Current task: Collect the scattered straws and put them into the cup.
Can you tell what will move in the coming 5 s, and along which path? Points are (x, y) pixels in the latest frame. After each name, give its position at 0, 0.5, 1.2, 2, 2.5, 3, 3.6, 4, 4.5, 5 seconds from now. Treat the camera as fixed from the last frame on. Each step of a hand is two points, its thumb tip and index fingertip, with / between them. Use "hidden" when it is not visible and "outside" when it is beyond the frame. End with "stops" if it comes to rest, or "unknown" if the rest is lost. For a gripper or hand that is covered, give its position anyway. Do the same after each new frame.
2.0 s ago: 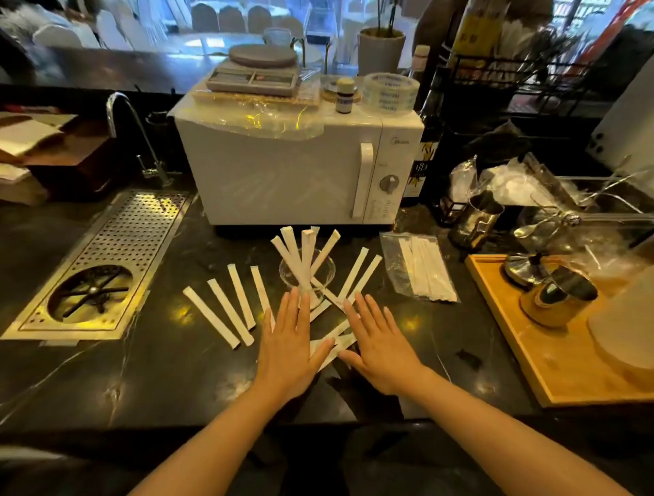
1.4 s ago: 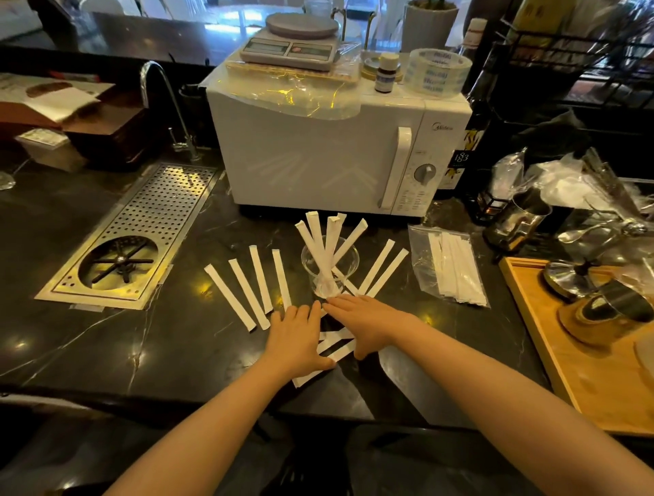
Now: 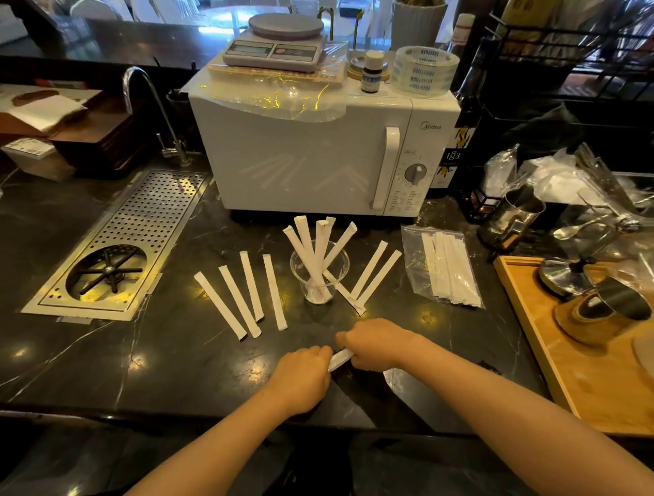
bunch of paper-wrapped straws: (339, 359) (333, 361) (317, 318) (291, 322) (290, 321) (286, 319) (289, 303) (253, 318) (209, 330) (186, 340)
bunch of three paper-wrapped straws: (370, 278) (370, 278) (370, 278) (359, 280) (358, 289) (367, 288) (317, 293) (266, 323) hidden hidden
left hand: (328, 365)/(323, 360) (358, 345)/(350, 363) (332, 327)/(325, 349) (306, 314)/(303, 333) (306, 312)/(300, 332) (302, 311)/(296, 332) (307, 296)/(324, 310) (272, 307)/(287, 316) (225, 315)/(233, 318) (199, 321)/(207, 337)
right hand: (353, 349)/(345, 343) (342, 327)/(338, 324) (372, 255)/(396, 245) (347, 277)/(347, 265) (352, 287)/(350, 275) (368, 291)/(372, 287) (311, 303)/(310, 312) (253, 330)/(253, 340) (233, 329)/(234, 332) (226, 298)/(257, 263)

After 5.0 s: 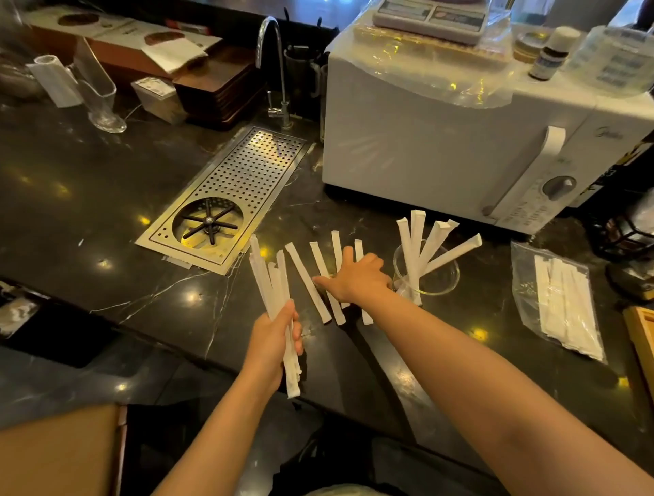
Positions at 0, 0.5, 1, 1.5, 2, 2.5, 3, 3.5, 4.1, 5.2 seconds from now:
bunch of paper-wrapped straws: (280, 315) (264, 318) (273, 315) (314, 303) (409, 301) (450, 307) (464, 325) (461, 336) (477, 233) (421, 253)
bunch of four paper-wrapped straws: (332, 279) (320, 282) (327, 298) (355, 301) hidden hidden hidden hidden hidden hidden
left hand: (292, 298)/(300, 316) (274, 302)/(280, 320) (289, 300)/(288, 313) (354, 319)/(337, 310) (434, 341)/(446, 326) (473, 328)/(494, 313) (475, 349)/(498, 340) (488, 356)/(507, 344) (488, 251)/(499, 246) (424, 235)/(424, 224)
right hand: (313, 277)/(346, 247) (304, 281)/(327, 257) (328, 296)/(326, 288) (345, 302)/(342, 304) (409, 314)/(403, 311) (447, 311)/(456, 283) (455, 333)/(457, 319) (449, 340)/(444, 328) (483, 210)/(471, 209) (444, 236)/(436, 211)

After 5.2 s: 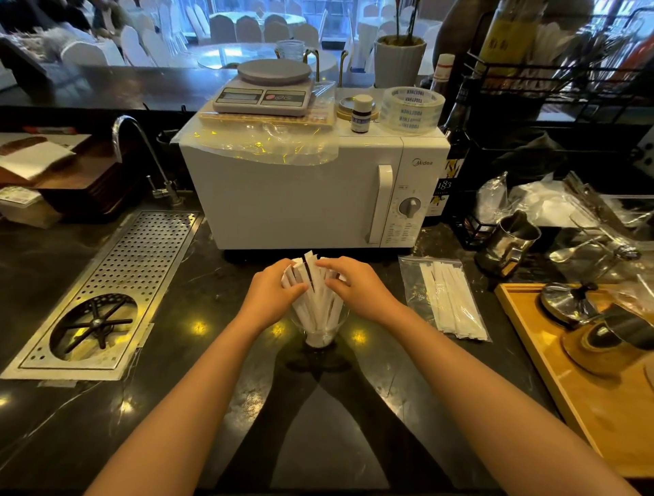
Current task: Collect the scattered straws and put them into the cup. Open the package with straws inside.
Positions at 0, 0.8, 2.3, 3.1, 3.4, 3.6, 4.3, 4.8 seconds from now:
clear plastic zip bag: (443, 297) (443, 297) (443, 297) (440, 301) (442, 291) (452, 289) (429, 337) (433, 347)
pack of white paper-wrapped straws: (452, 300) (452, 300) (452, 300) (451, 303) (453, 295) (462, 295) (437, 340) (434, 360)
left hand: (308, 280)/(306, 270) (295, 276)/(285, 246) (428, 291)/(396, 272) (426, 312)/(429, 304) (427, 309)/(430, 294) (441, 291)/(441, 281) (433, 301)/(446, 298) (454, 305)/(447, 318)
right hand: (325, 276)/(315, 256) (320, 286)/(325, 246) (452, 290)/(483, 278) (452, 315)/(454, 315) (455, 316)/(456, 300) (461, 318)/(468, 298) (448, 342)/(453, 341) (452, 315)/(466, 299)

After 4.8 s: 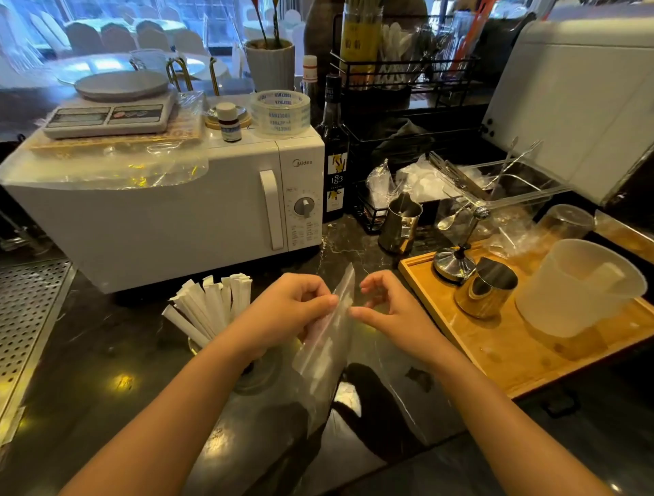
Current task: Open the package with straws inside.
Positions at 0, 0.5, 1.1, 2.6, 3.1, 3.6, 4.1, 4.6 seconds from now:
clear plastic zip bag: (327, 343) (345, 344) (338, 347) (326, 354) (327, 348) (337, 343) (328, 342) (332, 366)
pack of white paper-wrapped straws: (327, 356) (346, 364) (339, 367) (330, 371) (330, 364) (339, 360) (328, 353) (335, 363)
left hand: (341, 296)/(335, 311) (350, 308)/(357, 328) (343, 304)/(348, 323) (347, 304)/(340, 324) (336, 307)/(336, 325) (342, 304)/(343, 329) (328, 304)/(327, 327) (303, 311)/(293, 318)
right hand: (347, 305)/(355, 287) (330, 332)/(347, 323) (332, 316)/(335, 325) (330, 305)/(327, 324) (336, 306)/(335, 326) (338, 295)/(332, 321) (335, 303)/(344, 326) (389, 328)/(398, 331)

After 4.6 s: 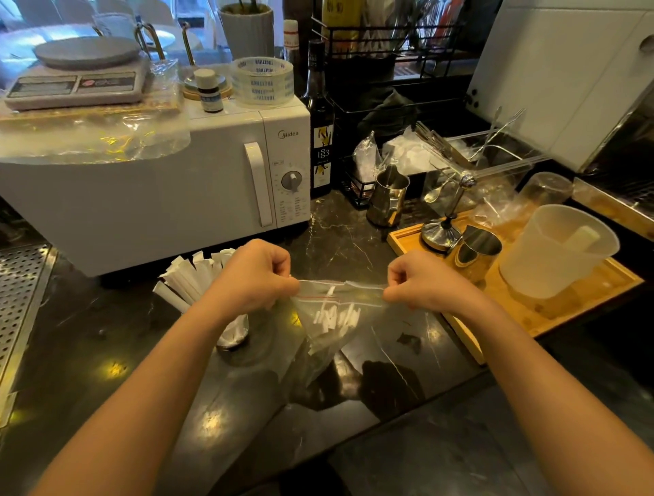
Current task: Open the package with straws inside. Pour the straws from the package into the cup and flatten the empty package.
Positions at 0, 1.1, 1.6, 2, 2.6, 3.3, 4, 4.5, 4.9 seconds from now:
clear plastic zip bag: (329, 327) (371, 322) (288, 259) (208, 221) (182, 250) (171, 206) (208, 168) (325, 259) (336, 278)
pack of white paper-wrapped straws: (331, 327) (372, 316) (306, 245) (231, 207) (214, 265) (214, 285) stops
left hand: (297, 281)/(287, 287) (384, 287)/(375, 281) (290, 266)/(296, 246) (225, 238)/(224, 206) (196, 262)/(188, 221) (155, 208)/(142, 201) (158, 152)/(160, 155) (285, 245)/(290, 230) (327, 293)/(312, 265)
right hand: (381, 293)/(390, 295) (355, 286)/(341, 288) (291, 241)/(273, 236) (219, 210)/(212, 190) (190, 241)/(179, 218) (190, 191)/(188, 183) (252, 141)/(249, 146) (348, 231)/(355, 231) (363, 259)/(360, 254)

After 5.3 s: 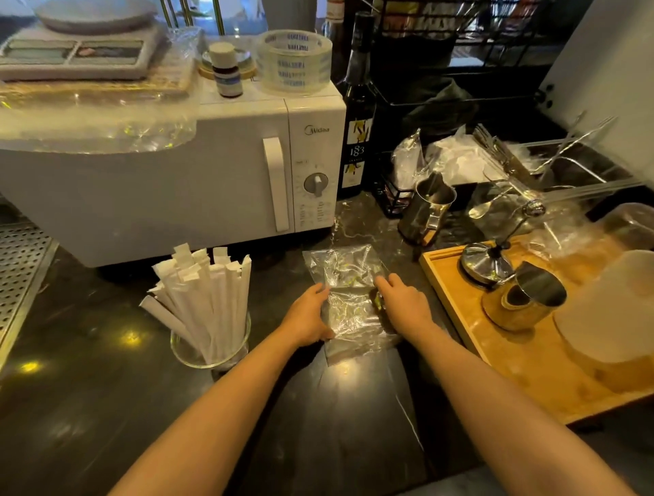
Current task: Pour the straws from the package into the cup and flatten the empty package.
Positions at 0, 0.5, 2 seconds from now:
left hand: (336, 335)/(326, 285) (347, 318)/(334, 287) (333, 334)/(323, 300)
right hand: (387, 296)/(379, 280) (346, 307)/(355, 277) (359, 321)/(379, 286)

